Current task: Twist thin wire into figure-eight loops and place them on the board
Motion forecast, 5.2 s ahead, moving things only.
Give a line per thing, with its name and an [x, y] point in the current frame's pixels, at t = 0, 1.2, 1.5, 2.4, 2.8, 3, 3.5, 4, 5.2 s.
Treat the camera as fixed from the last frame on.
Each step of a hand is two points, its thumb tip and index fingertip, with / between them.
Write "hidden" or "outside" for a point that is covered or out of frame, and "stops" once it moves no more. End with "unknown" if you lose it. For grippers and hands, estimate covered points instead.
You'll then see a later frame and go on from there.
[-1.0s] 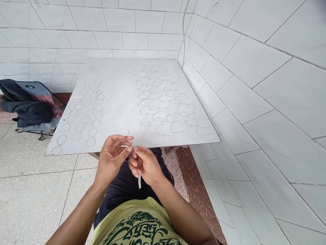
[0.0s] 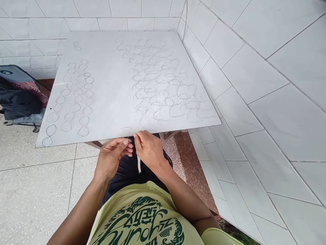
thin wire piece: [128, 134] [129, 143] [133, 147] [127, 144] [130, 144] [129, 146] [129, 145] [126, 146] [127, 143]
left hand: [129, 142]/[130, 142] [126, 148]/[128, 149] [130, 152]/[131, 153] [123, 147]/[126, 147] [126, 149]/[127, 146] [122, 150]/[122, 142] [114, 146]/[118, 145] [111, 143]/[116, 143] [110, 139]/[114, 134]
right hand: [136, 136]/[137, 144] [144, 130]/[138, 135] [134, 135]/[131, 137] [142, 136]/[140, 140] [131, 146]/[133, 155] [134, 145]/[136, 154] [137, 144]/[141, 153] [134, 147]/[138, 157] [134, 145]/[136, 153]

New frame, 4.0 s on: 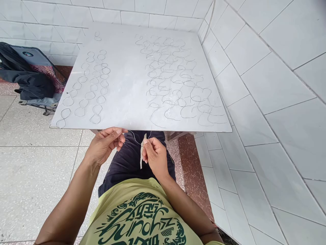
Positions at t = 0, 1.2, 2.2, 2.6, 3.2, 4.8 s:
thin wire piece: [135, 137] [137, 134] [123, 102] [127, 54] [138, 51] hidden
left hand: [123, 132]/[126, 134] [123, 128]/[125, 125] [121, 105]/[122, 108] [124, 66]/[124, 64] [135, 57]/[134, 54] unknown
right hand: [144, 139]/[146, 150] [144, 137]/[144, 146] [152, 145]/[149, 153] [160, 149]/[159, 156] [160, 146]/[158, 154] unknown

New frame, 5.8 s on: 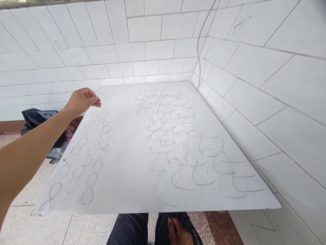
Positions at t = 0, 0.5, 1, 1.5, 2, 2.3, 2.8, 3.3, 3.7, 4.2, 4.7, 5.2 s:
thin wire piece: [101, 99] [131, 181] [166, 243] [157, 237] outside outside outside outside outside outside outside outside
left hand: [98, 100]/[96, 100] [121, 197]/[128, 195] [154, 243]/[149, 220] outside/[151, 244] outside outside outside outside outside outside [121, 239]/outside [127, 237]/[124, 244]
right hand: [169, 217]/[170, 229] [167, 231]/[156, 230] [170, 235]/outside [162, 230]/[162, 241] [156, 221]/[152, 241] [154, 224]/[149, 236] outside [149, 240]/outside [149, 236]/[148, 242] [146, 242]/outside [155, 234]/[156, 243] outside

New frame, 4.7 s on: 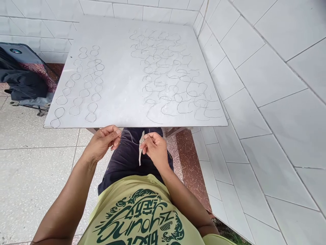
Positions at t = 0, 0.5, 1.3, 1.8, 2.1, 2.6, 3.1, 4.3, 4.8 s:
thin wire piece: [132, 139] [132, 135] [128, 136] [128, 142] [128, 143] [128, 135] stops
left hand: [122, 132]/[119, 137] [126, 130]/[124, 136] [124, 130]/[122, 134] [122, 129]/[121, 133] [123, 133]/[126, 131] [128, 134]/[129, 143] [129, 135]/[130, 144] [135, 148]/[135, 146] [133, 146]/[133, 145]
right hand: [145, 134]/[145, 140] [133, 145]/[135, 137] [132, 145]/[127, 145] [140, 138]/[140, 144] [140, 137]/[140, 145] [142, 136]/[140, 142] [143, 135]/[141, 141] [144, 137]/[142, 143] [142, 136]/[140, 141]

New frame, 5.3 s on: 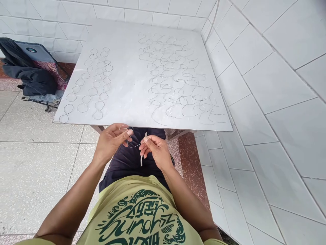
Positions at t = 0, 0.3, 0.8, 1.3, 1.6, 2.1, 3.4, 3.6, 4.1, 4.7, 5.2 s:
thin wire piece: [130, 137] [131, 140] [131, 140] [131, 138] [134, 132] [130, 125] [139, 60] hidden hidden hidden hidden
left hand: [133, 132]/[129, 128] [134, 129]/[131, 135] [135, 131]/[131, 136] [129, 128]/[130, 133] [130, 134]/[133, 136] [130, 128]/[129, 134] [134, 61]/[131, 62] [115, 51]/[112, 53] [100, 51]/[97, 51] [114, 57]/[110, 51] [114, 57]/[110, 51]
right hand: [145, 137]/[142, 143] [144, 139]/[140, 144] [147, 139]/[144, 144] [147, 142]/[143, 145] [151, 138]/[146, 142] [155, 138]/[147, 141] [157, 143]/[154, 147] stops

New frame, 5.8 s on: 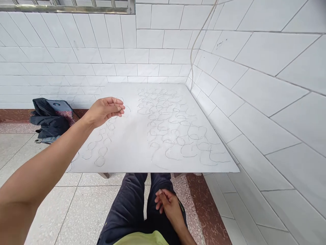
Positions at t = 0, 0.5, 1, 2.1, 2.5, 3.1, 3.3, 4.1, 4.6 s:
thin wire figure-eight loop: [127, 109] [141, 180] [143, 181] [142, 182] [136, 172] [143, 186] [143, 189] [146, 192] [142, 176]
left hand: [123, 109]/[122, 106] [139, 175]/[141, 168] [140, 180]/[142, 177] [139, 185]/[142, 180] [137, 181]/[140, 177] [140, 184]/[142, 182] [142, 186]/[143, 188] [147, 190]/[148, 192] [144, 180]/[146, 179]
right hand: [159, 189]/[156, 195] [144, 176]/[144, 171] [148, 176]/[147, 181] [150, 172]/[152, 178] [152, 175]/[153, 180] [157, 171]/[154, 174] [150, 176]/[148, 172] [146, 171]/[143, 173] [163, 182]/[157, 185]

